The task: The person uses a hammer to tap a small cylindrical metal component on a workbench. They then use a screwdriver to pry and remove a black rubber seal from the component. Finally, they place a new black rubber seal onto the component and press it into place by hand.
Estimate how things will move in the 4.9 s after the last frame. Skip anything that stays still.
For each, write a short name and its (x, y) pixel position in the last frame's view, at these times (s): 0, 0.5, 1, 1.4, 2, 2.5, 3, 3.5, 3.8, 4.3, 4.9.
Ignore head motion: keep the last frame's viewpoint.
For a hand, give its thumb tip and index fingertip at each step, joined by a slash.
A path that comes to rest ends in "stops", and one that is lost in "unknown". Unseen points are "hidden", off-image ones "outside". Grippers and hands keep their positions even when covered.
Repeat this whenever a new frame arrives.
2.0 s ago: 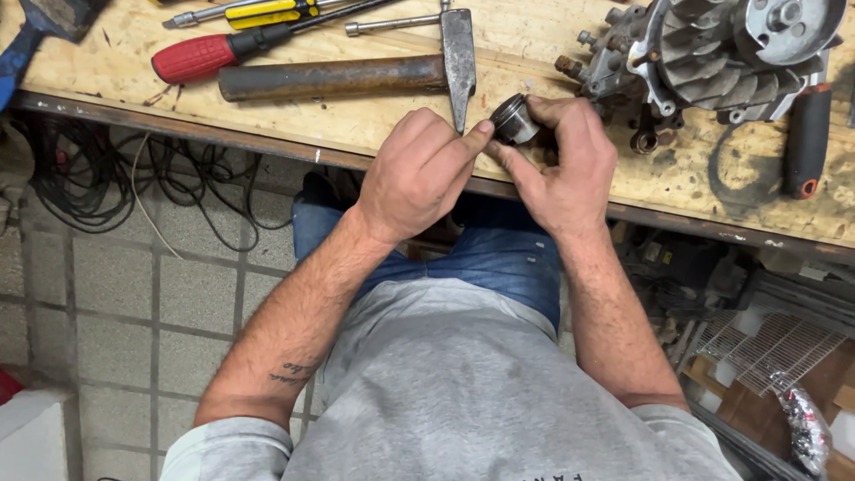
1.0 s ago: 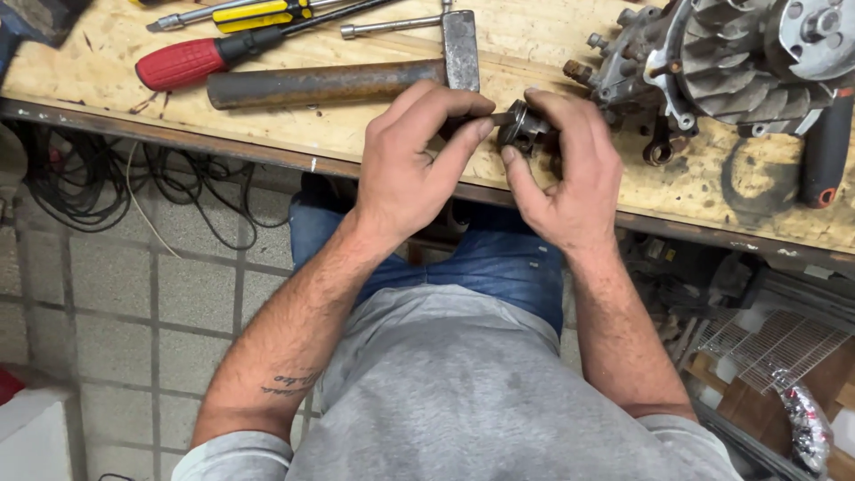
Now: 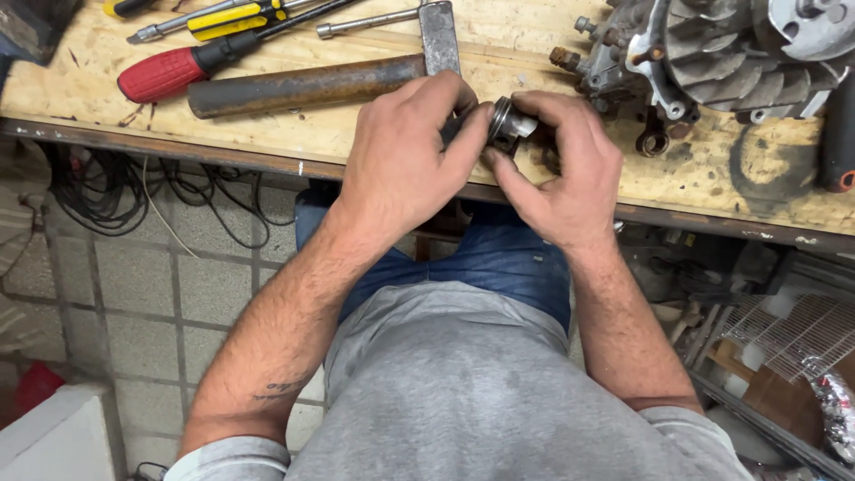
small metal piston with dark top: (509, 124) (502, 129) (503, 126) (506, 129) (502, 126) (504, 129) (511, 124) (516, 123) (514, 125) (536, 118) (529, 126)
snap-off utility knife blade: (452, 130) hidden hidden hidden hidden hidden hidden (490, 85) (513, 114) (528, 34) (544, 61)
left hand: (481, 115)/(462, 117) (479, 117)/(467, 114) (480, 133)/(469, 125) (483, 133)/(470, 131) (470, 144)/(461, 136) (476, 156)/(477, 132) (479, 154)/(479, 136) (473, 115)/(496, 55) (487, 121)/(508, 67) (505, 34)/(506, 14) (495, 151)/(527, 108)
right hand: (495, 156)/(524, 99) (486, 152)/(519, 110) (488, 153)/(521, 119) (490, 153)/(521, 117) (485, 151)/(525, 121) (489, 155)/(518, 116) (498, 148)/(532, 96) (503, 154)/(528, 104) (505, 137)/(527, 107) (509, 133)/(557, 93) (504, 143)/(550, 100)

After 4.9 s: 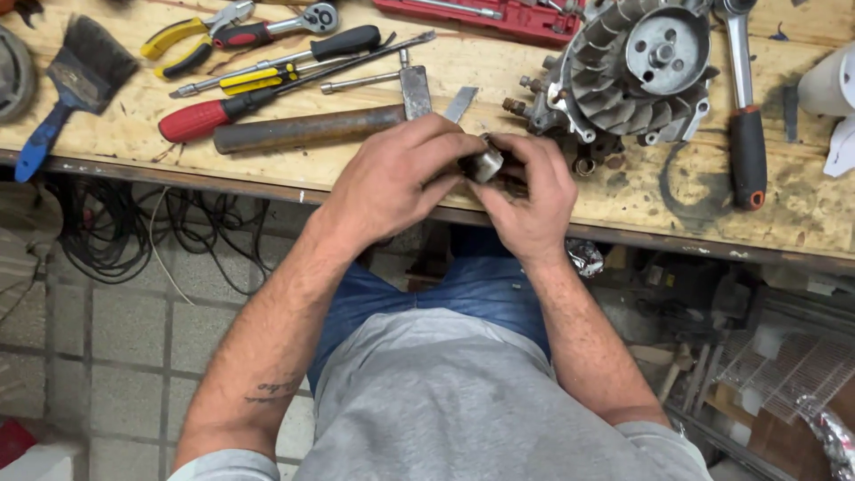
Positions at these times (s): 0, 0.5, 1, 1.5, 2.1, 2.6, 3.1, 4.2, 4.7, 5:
left hand: (458, 179)/(477, 145) (444, 182)/(471, 138) (446, 186)/(471, 140) (453, 193)/(465, 144) (465, 196)/(470, 144) (461, 191)/(477, 142) (452, 184)/(476, 160) (474, 181)/(455, 145) (476, 187)/(456, 131) (475, 189)/(465, 143)
right hand: (468, 176)/(498, 141) (460, 193)/(495, 148) (461, 193)/(494, 149) (459, 195)/(490, 150) (460, 193)/(491, 154) (465, 187)/(497, 151) (468, 188)/(508, 143) (473, 192)/(498, 141) (494, 181)/(502, 133) (497, 186)/(500, 143)

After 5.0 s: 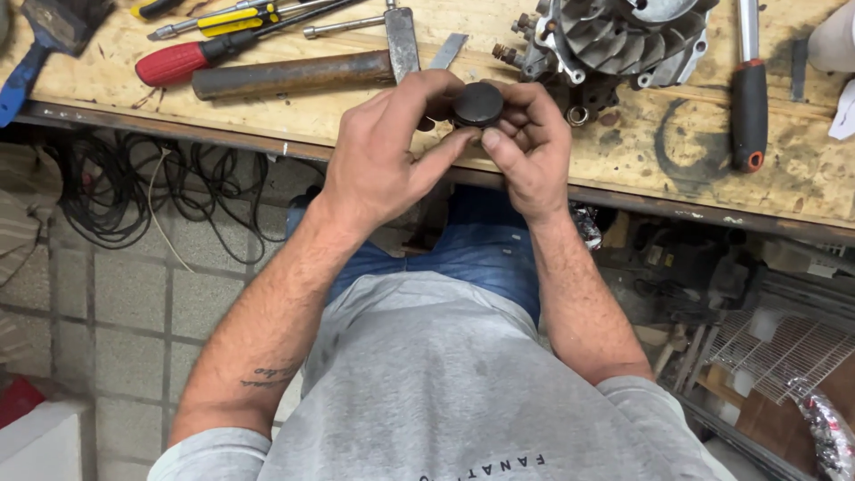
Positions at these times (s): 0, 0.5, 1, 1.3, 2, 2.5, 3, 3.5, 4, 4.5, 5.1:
small metal piston with dark top: (478, 106) (474, 114) (482, 108) (485, 105) (482, 89) (488, 88) (474, 84) (486, 77) (482, 68) (482, 60) (486, 59)
left hand: (466, 139)/(454, 83) (465, 143)/(451, 97) (472, 142)/(453, 96) (466, 135)/(453, 75) (473, 137)/(450, 52) (479, 127)/(449, 46) (465, 119)/(431, 42) (466, 110)/(440, 44) (464, 100)/(437, 23) (464, 95)/(442, 21) (463, 90)/(447, 21)
right hand: (490, 140)/(495, 92) (484, 143)/(486, 92) (488, 138)/(498, 85) (492, 135)/(511, 81) (488, 123)/(515, 76) (501, 120)/(517, 73) (513, 90)/(472, 73) (520, 83)/(478, 62) (513, 81)/(481, 56) (517, 79)/(488, 54) (519, 76)/(490, 50)

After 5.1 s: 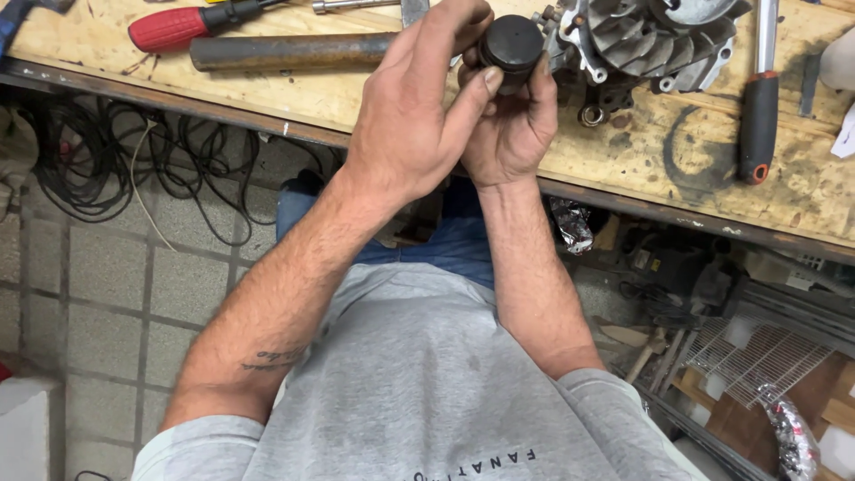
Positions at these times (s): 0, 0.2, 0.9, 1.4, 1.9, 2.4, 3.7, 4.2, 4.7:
small metal piston with dark top: (512, 47) (510, 45) (508, 40) (484, 85) (469, 118) (501, 148) (497, 97) (494, 65) (503, 52)
left hand: (487, 80)/(479, 4) (488, 78)/(484, 3) (480, 74)/(475, 3) (465, 103)/(472, 43) (460, 128)/(469, 70) (481, 165)/(483, 106) (484, 103)/(496, 55) (474, 84)/(476, 40) (481, 72)/(481, 30)
right hand: (542, 68)/(514, 37) (541, 65)/(523, 39) (537, 65)/(510, 35) (511, 104)/(504, 54) (487, 153)/(482, 85) (541, 186)/(530, 110) (519, 131)/(507, 74) (523, 82)/(500, 53) (531, 71)/(505, 55)

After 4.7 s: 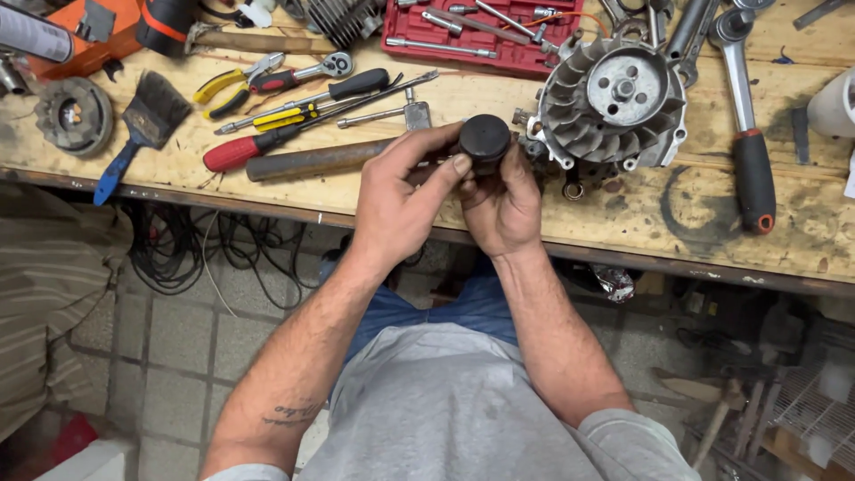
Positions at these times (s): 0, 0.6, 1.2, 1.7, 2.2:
left hand: (463, 162)/(460, 129) (466, 159)/(459, 132) (459, 166)/(452, 135) (453, 175)/(446, 138) (435, 168)/(405, 92)
right hand: (516, 149)/(492, 138) (518, 144)/(486, 134) (508, 154)/(479, 138) (504, 161)/(479, 138) (498, 157)/(474, 113)

